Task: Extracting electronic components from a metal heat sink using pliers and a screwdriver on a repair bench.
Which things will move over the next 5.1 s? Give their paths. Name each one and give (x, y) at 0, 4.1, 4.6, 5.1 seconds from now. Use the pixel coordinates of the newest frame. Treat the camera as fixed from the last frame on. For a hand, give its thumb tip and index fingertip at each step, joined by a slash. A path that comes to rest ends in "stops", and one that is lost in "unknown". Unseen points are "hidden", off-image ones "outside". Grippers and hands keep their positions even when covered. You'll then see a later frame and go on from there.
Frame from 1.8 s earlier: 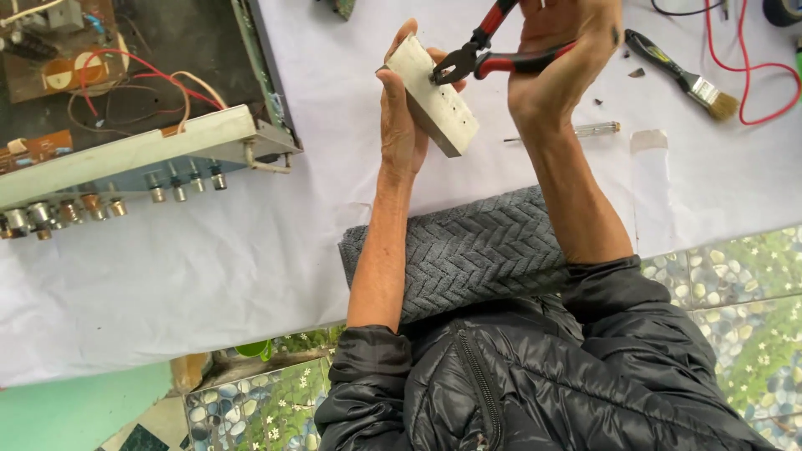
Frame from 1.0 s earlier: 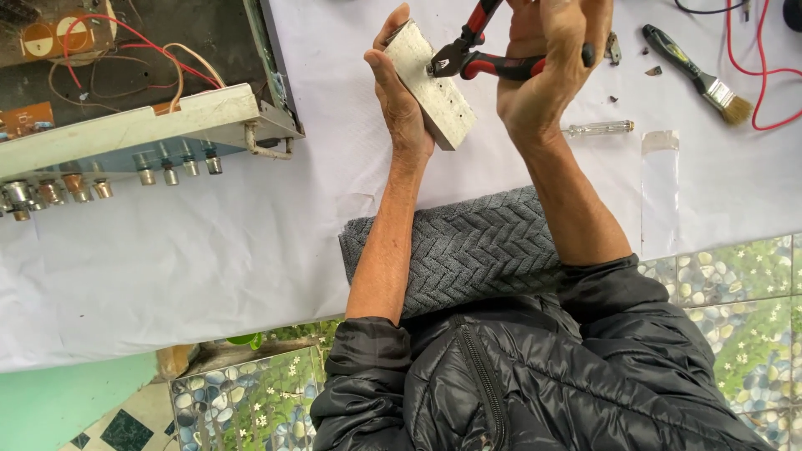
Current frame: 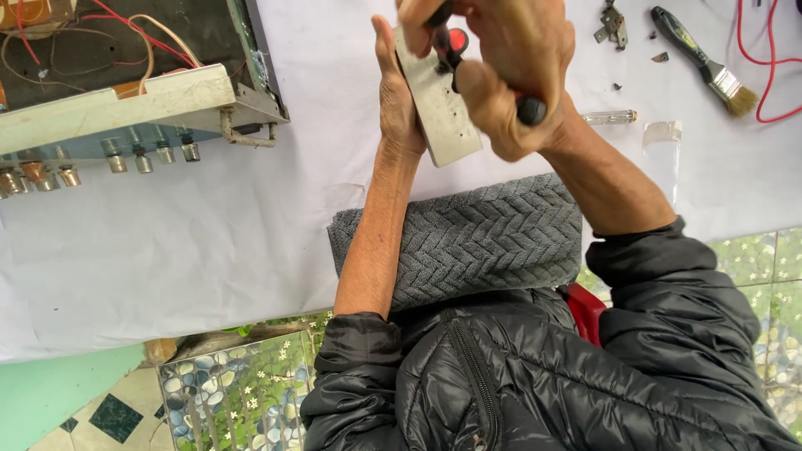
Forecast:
silver metal heat sink: (437, 98) (423, 71) (420, 76) (415, 75)
red and black pliers: hidden hidden (458, 13) (474, 5)
left hand: (374, 20)/(439, 17) (367, 44)/(385, 7) (339, 30)/(397, 8) (337, 27)/(401, 0)

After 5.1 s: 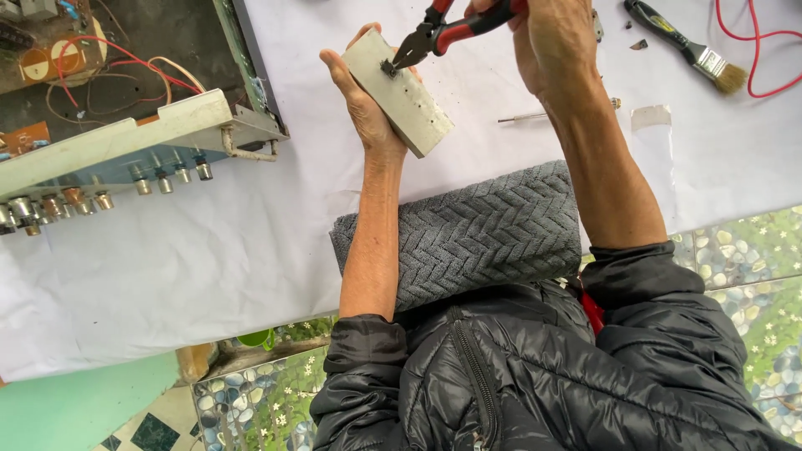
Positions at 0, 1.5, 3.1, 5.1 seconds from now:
left hand: (321, 58)/(378, 28) (328, 68)/(351, 34) (336, 71)/(353, 38) (330, 74)/(346, 39)
right hand: outside/(499, 2) outside/(531, 17) unknown

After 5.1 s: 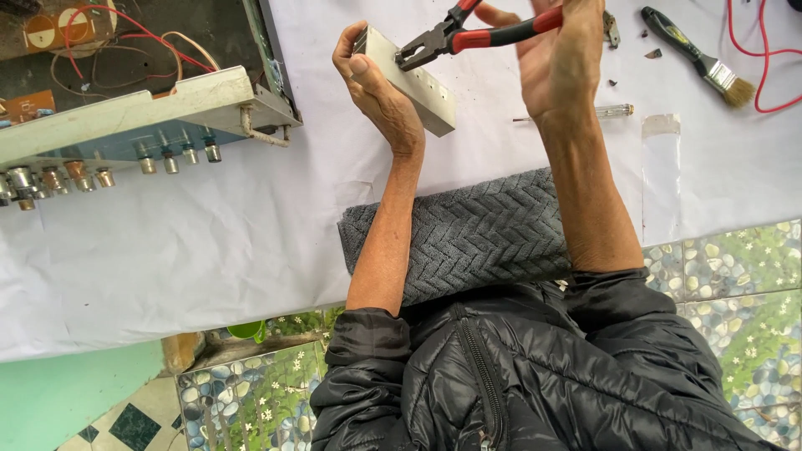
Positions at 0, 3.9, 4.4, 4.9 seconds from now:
silver metal heat sink: (405, 81) (397, 82) (407, 88) (424, 105)
left hand: (353, 62)/(368, 28) (317, 69)/(351, 30) (330, 47)/(392, 38) (396, 35)/(454, 76)

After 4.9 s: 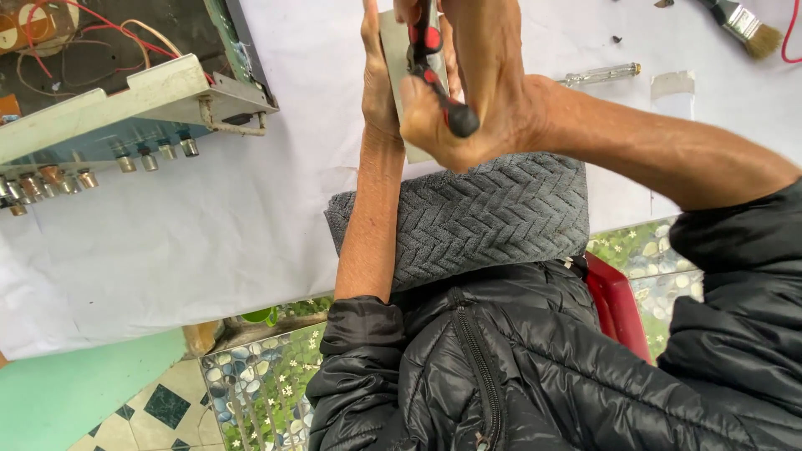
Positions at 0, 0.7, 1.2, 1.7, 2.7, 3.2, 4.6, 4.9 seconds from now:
silver metal heat sink: (403, 78) (450, 64) (424, 72) (410, 59) (391, 54) (390, 52) (395, 50) (400, 50)
red and black pliers: hidden (470, 210) (479, 6) (497, 7) (500, 29) (504, 39) (510, 32) (500, 34)
left hand: outside/(433, 42) (390, 5)/(460, 24) (357, 0)/outside (335, 10)/outside (323, 35)/outside (339, 43)/outside (356, 60)/(348, 0) (375, 63)/(358, 1)

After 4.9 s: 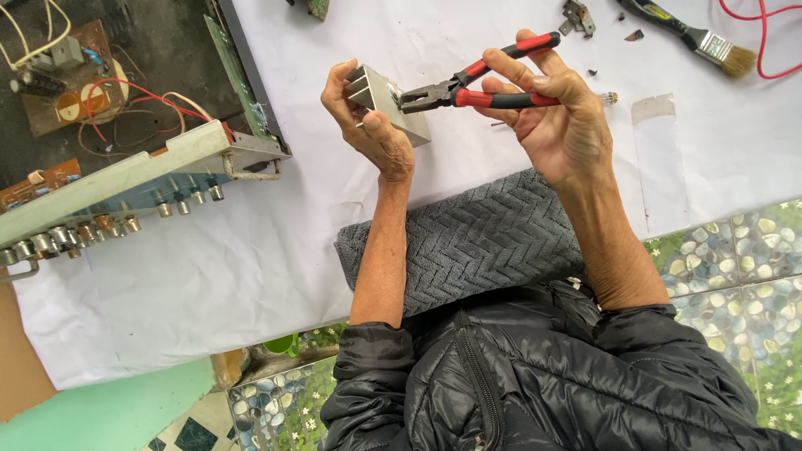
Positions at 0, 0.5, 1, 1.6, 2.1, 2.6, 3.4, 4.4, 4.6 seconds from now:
silver metal heat sink: (390, 105) (391, 105) (386, 105) (369, 106) (386, 112) (416, 134) (401, 106) stops
red and black pliers: (476, 85) (478, 86) (467, 66) (438, 66) (428, 86) (464, 206) (501, 104) (510, 104) (500, 113)
left hand: (367, 119)/(353, 69) (379, 117)/(361, 69) (363, 118)/(350, 74) (321, 111)/(329, 71) (307, 81)/(355, 56) (390, 70)/(445, 94) (339, 57)/(387, 48) (335, 61)/(379, 44) (335, 62)/(379, 43)
right hand: (536, 85)/(519, 40) (524, 84)/(515, 45) (501, 52)/(502, 12) (472, 58)/(474, 3) (467, 95)/(459, 22) (448, 234)/(409, 220) (516, 110)/(500, 71) (530, 125)/(525, 113) (512, 129)/(508, 135)

